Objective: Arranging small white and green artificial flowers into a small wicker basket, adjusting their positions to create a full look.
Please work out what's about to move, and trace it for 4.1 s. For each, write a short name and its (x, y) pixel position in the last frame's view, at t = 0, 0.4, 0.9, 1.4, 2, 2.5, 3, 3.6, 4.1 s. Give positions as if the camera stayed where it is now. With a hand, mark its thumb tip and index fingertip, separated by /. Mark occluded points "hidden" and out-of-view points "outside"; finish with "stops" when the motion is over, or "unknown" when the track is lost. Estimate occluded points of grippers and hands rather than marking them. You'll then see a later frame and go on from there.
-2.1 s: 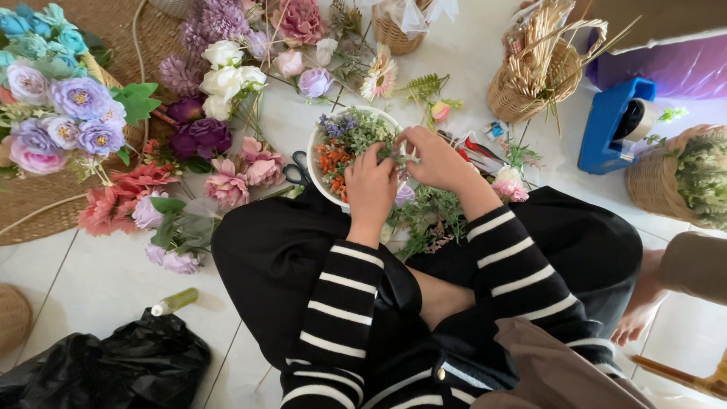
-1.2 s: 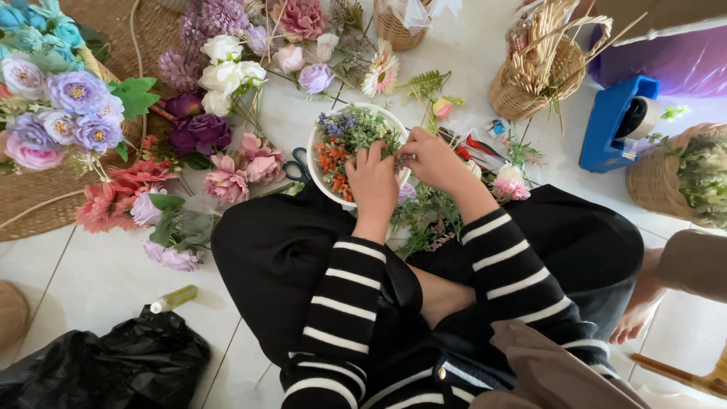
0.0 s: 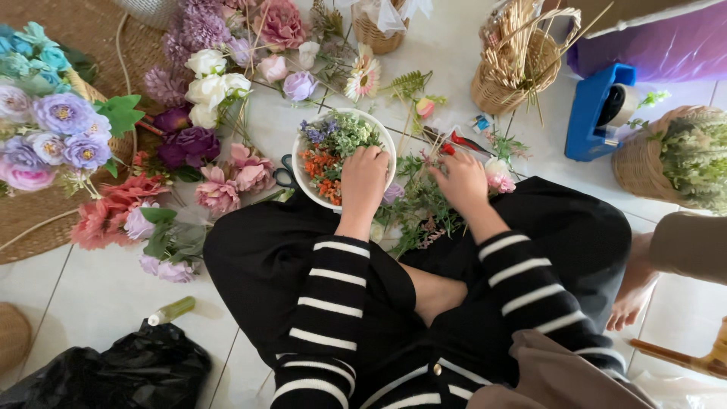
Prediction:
green sprig with pink-mauve buds: hidden (447, 190) (457, 227) (484, 247) (518, 167) (462, 196) (446, 201) (448, 188) (439, 182)
left hand: (387, 165)/(385, 163) (367, 150)/(367, 136) (441, 201)/(447, 190) (434, 193)/(440, 191) (436, 181)/(422, 194) (435, 190)/(440, 202) (449, 199)/(441, 193) (430, 190)/(426, 168) (430, 190)/(432, 161)
right hand: (431, 170)/(440, 164) (432, 178)/(436, 168) (473, 199)/(472, 192) (497, 197)/(491, 198) (525, 159)/(523, 158) (490, 167)/(489, 165) (455, 213)/(455, 206) (459, 205)/(467, 175) (433, 203)/(440, 188)

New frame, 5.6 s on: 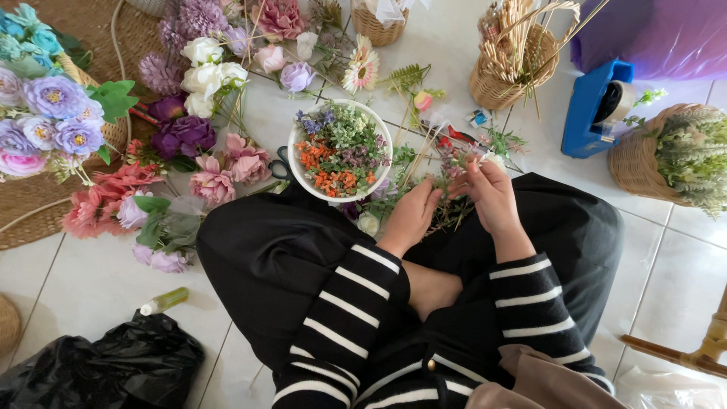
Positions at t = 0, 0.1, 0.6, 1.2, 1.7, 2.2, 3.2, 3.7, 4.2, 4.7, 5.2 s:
green sprig with pink-mauve buds: (452, 176) (452, 177) (450, 181) (455, 186) (465, 181) (464, 161) (372, 156) (367, 161) (366, 154) stops
left hand: (438, 188)/(436, 185) (439, 188)/(435, 178) (431, 182)/(434, 181) (442, 184)/(437, 209) (432, 196)/(437, 186) (381, 166)/(387, 157) (357, 154)/(361, 151) (349, 152)/(357, 153) (350, 152)/(355, 154) (363, 157)/(367, 143) (400, 175)/(405, 153)
right hand: (473, 167)/(462, 165) (471, 166)/(464, 166) (473, 168)/(474, 147) (448, 205)/(447, 182) (438, 196)/(443, 179) (430, 169)/(435, 157) (396, 161)/(383, 161) (382, 174)/(380, 167) (380, 163)/(381, 159) (419, 174)/(417, 141) (440, 206)/(456, 203)

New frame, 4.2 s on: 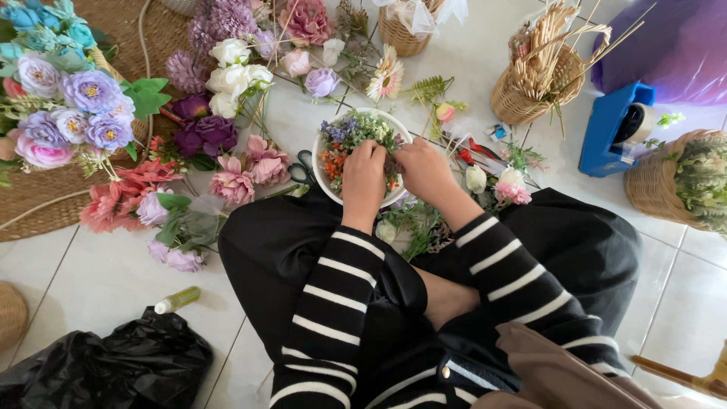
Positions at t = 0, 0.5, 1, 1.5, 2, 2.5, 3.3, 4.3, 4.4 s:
leafy green sprig bunch with pink and white tips: hidden hidden hidden hidden hidden (464, 201) (462, 204) (420, 175) (421, 172)
left hand: (377, 159)/(382, 162) (392, 165)/(398, 152) (428, 185)/(434, 164) (439, 248)/(447, 213) (457, 221)/(460, 216) (439, 219)/(445, 218) (444, 213)/(452, 202) (425, 189)/(427, 178) (424, 188)/(424, 174)
right hand: (403, 171)/(404, 168) (447, 186)/(447, 153) (458, 217)/(473, 215) (475, 215)/(470, 209) (485, 202)/(477, 180) (481, 187)/(477, 183) (489, 179)/(493, 164) (456, 207)/(454, 196) (453, 211)/(450, 199)

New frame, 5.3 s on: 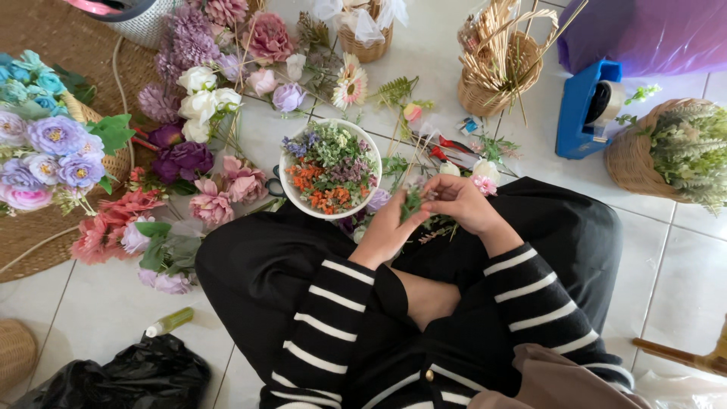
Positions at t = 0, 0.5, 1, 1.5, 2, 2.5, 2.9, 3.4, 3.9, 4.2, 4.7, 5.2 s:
leafy green sprig bunch with pink and white tips: (411, 201) (355, 185) (411, 190) (420, 196) (414, 198) (427, 208) (443, 195) (446, 197) (450, 191) (447, 187) (442, 189) (433, 190)
left hand: (430, 216)/(421, 196) (364, 186)/(369, 181) (396, 193)/(399, 188) (423, 205)/(425, 189) (439, 203)/(430, 196) (429, 216)/(434, 201) (427, 204)/(423, 184) (414, 197)/(426, 188) (415, 200)/(422, 197) (414, 201)/(418, 202) (413, 204)/(421, 200) (428, 206)/(414, 218)
right hand: (417, 209)/(418, 192) (408, 212)/(397, 194) (443, 197)/(429, 173) (438, 196)/(439, 189) (427, 197)/(434, 188) (410, 227)/(414, 191) (444, 194)/(442, 184) (446, 197)/(441, 190) (446, 196)/(450, 171) (445, 197)/(452, 172) (432, 202)/(444, 178) (433, 197)/(440, 172)

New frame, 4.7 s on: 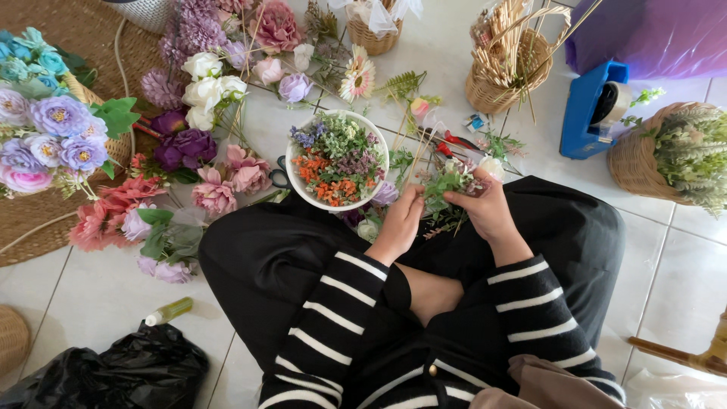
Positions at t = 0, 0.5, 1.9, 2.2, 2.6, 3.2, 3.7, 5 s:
leafy green sprig bunch with pink and white tips: (450, 184) (441, 184) (439, 174) (437, 174) (448, 184) (442, 188) (473, 201) (375, 170)
left hand: (420, 198)/(427, 195) (437, 200)/(421, 212) (425, 193)/(426, 207) (425, 194)/(429, 203) (435, 199)/(432, 222) (439, 212)/(432, 224) (437, 219)/(433, 218) (349, 163)/(357, 161)
right hand: (439, 197)/(452, 173) (441, 191)/(449, 167) (435, 194)/(463, 173) (434, 198)/(457, 166) (442, 198)/(447, 180) (435, 211)/(441, 183) (442, 218)/(441, 201) (390, 169)/(383, 164)

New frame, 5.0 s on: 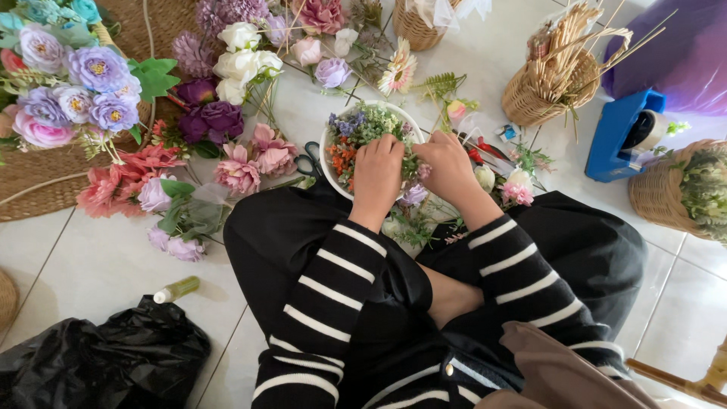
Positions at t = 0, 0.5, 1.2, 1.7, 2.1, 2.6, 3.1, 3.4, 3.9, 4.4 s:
leafy green sprig bunch with pink and white tips: (413, 166) (405, 151) stops
left hand: (392, 156)/(400, 155) (389, 158)/(393, 158) (385, 155)/(383, 152) (392, 154)/(389, 157) (391, 157)/(389, 160) (396, 166)/(394, 165) (399, 159)/(402, 157) (399, 150)/(400, 146) (464, 212)/(463, 214) (417, 214)/(422, 208)
right hand: (425, 166)/(419, 160) (417, 168)/(415, 158) (412, 176)/(419, 168) (411, 169)/(421, 158) (410, 169)/(416, 163) (415, 154)/(422, 151) (408, 155)/(437, 142) (483, 170)/(486, 157) (462, 182)/(462, 183) (490, 173)/(496, 165)

